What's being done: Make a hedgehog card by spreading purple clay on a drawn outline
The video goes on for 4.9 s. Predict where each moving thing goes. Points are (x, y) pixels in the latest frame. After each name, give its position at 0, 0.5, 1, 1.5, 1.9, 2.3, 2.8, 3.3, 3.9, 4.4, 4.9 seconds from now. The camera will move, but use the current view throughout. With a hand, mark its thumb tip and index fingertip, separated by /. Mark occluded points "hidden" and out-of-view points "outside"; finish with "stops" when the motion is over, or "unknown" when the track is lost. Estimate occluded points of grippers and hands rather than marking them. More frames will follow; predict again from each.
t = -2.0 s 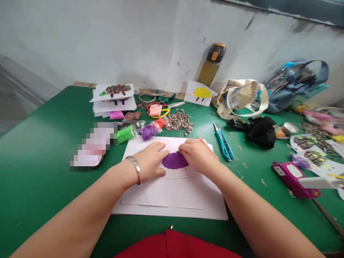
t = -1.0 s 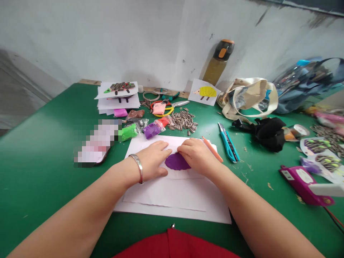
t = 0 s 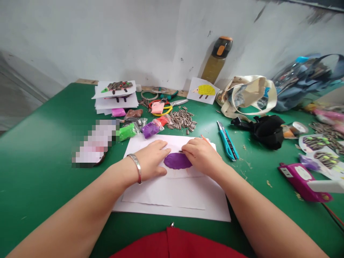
single sunflower seed: (181, 152) (182, 151) (183, 149) (185, 147) (186, 146) (187, 159) (191, 167) (188, 168) (188, 165) (194, 163) (196, 161)
left hand: (165, 170)/(169, 157) (165, 170)/(169, 157) (167, 171)/(169, 160) (165, 172)/(170, 159) (167, 171)/(169, 158) (165, 171)/(172, 153) (170, 172)/(175, 153) stops
right hand: (185, 150)/(183, 155) (186, 149)/(184, 154) (176, 158)/(176, 166) (174, 157)/(173, 161) (191, 145)/(188, 150) (193, 161)/(188, 162) (194, 164)/(193, 169) (193, 163)/(191, 169) (194, 162)/(192, 168) (199, 160)/(195, 166) (200, 158)/(196, 165)

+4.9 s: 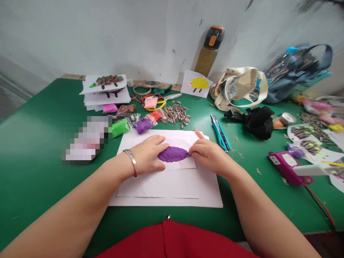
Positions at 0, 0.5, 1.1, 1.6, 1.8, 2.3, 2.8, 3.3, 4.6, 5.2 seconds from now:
single sunflower seed: (189, 154) (189, 149) (189, 154) (179, 161) (176, 164) (176, 162) hidden hidden hidden hidden
left hand: (164, 166)/(169, 148) (164, 166)/(169, 148) (163, 166)/(169, 150) (164, 167)/(169, 149) (164, 167)/(169, 149) (164, 167)/(169, 149) (165, 167)/(169, 150) (164, 167)/(168, 152) (161, 165)/(168, 151) (163, 166)/(166, 155)
right hand: (193, 151)/(189, 158) (196, 148)/(192, 153) (194, 156)/(190, 158) (185, 161)/(180, 162) (180, 162)/(179, 167) (180, 160)/(180, 166) (176, 162)/(175, 167) (173, 162)/(172, 167) (166, 158)/(163, 163) (168, 158)/(164, 163)

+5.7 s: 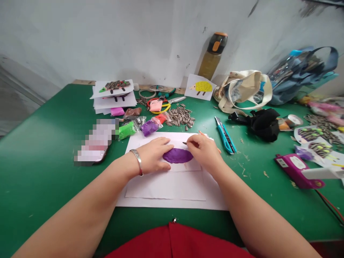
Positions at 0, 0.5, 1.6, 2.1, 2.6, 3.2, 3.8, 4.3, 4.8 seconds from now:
left hand: (170, 167)/(172, 154) (174, 158)/(170, 154) (171, 157)/(173, 153) (170, 157)/(173, 153) (169, 152)/(173, 151) (163, 149)/(169, 153) stops
right hand: (191, 143)/(188, 147) (189, 142)/(184, 144) (185, 162)/(171, 164) (186, 162)/(173, 165) (186, 161)/(171, 162) (181, 158)/(166, 153) (179, 159)/(165, 155) stops

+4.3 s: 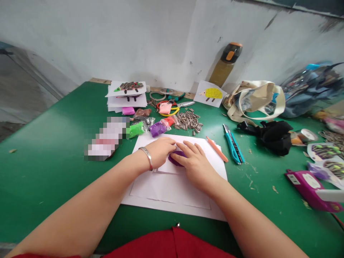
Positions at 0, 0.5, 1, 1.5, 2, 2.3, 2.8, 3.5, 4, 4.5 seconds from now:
right hand: (186, 162)/(171, 156) (186, 162)/(170, 155) (185, 162)/(170, 156) (187, 164)/(171, 161) (191, 166)/(174, 164) (192, 165)/(173, 162) (196, 166)/(177, 163) (188, 163)/(172, 157) (198, 161)/(181, 154) (205, 157)/(186, 146)

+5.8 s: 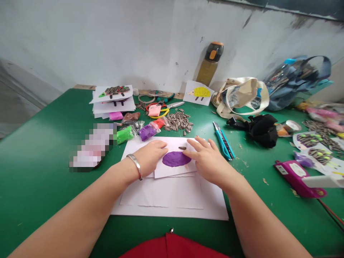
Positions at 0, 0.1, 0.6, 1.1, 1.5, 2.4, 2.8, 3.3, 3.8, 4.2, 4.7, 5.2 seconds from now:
right hand: (201, 158)/(183, 153) (202, 156)/(182, 151) (200, 159)/(182, 157) (197, 164)/(179, 160) (191, 168)/(174, 164) (191, 170)/(174, 168) (194, 163)/(177, 157) (190, 164)/(174, 158) (197, 151)/(184, 146) (198, 147)/(188, 145) (197, 158)/(181, 154) (196, 156)/(180, 151)

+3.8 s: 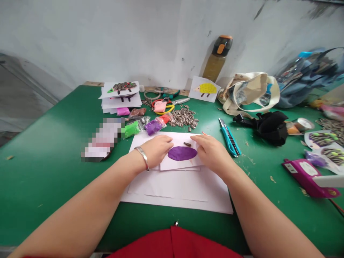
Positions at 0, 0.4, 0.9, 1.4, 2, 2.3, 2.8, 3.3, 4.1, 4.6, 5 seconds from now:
left hand: (170, 148)/(170, 153) (170, 147)/(169, 153) (167, 148)/(174, 148) (165, 149)/(175, 148) (164, 149)/(175, 145) (164, 149)/(176, 145) (165, 148)/(176, 145) (165, 149)/(177, 146) (166, 151)/(175, 148) stops
right hand: (202, 146)/(189, 140) (203, 142)/(193, 140) (202, 153)/(186, 148) (201, 151)/(185, 146) (204, 153)/(190, 152) (205, 152)/(191, 152) (207, 155)/(194, 159) (204, 155)/(190, 155) (181, 163)/(179, 152) (177, 169)/(175, 153) (175, 170)/(173, 151)

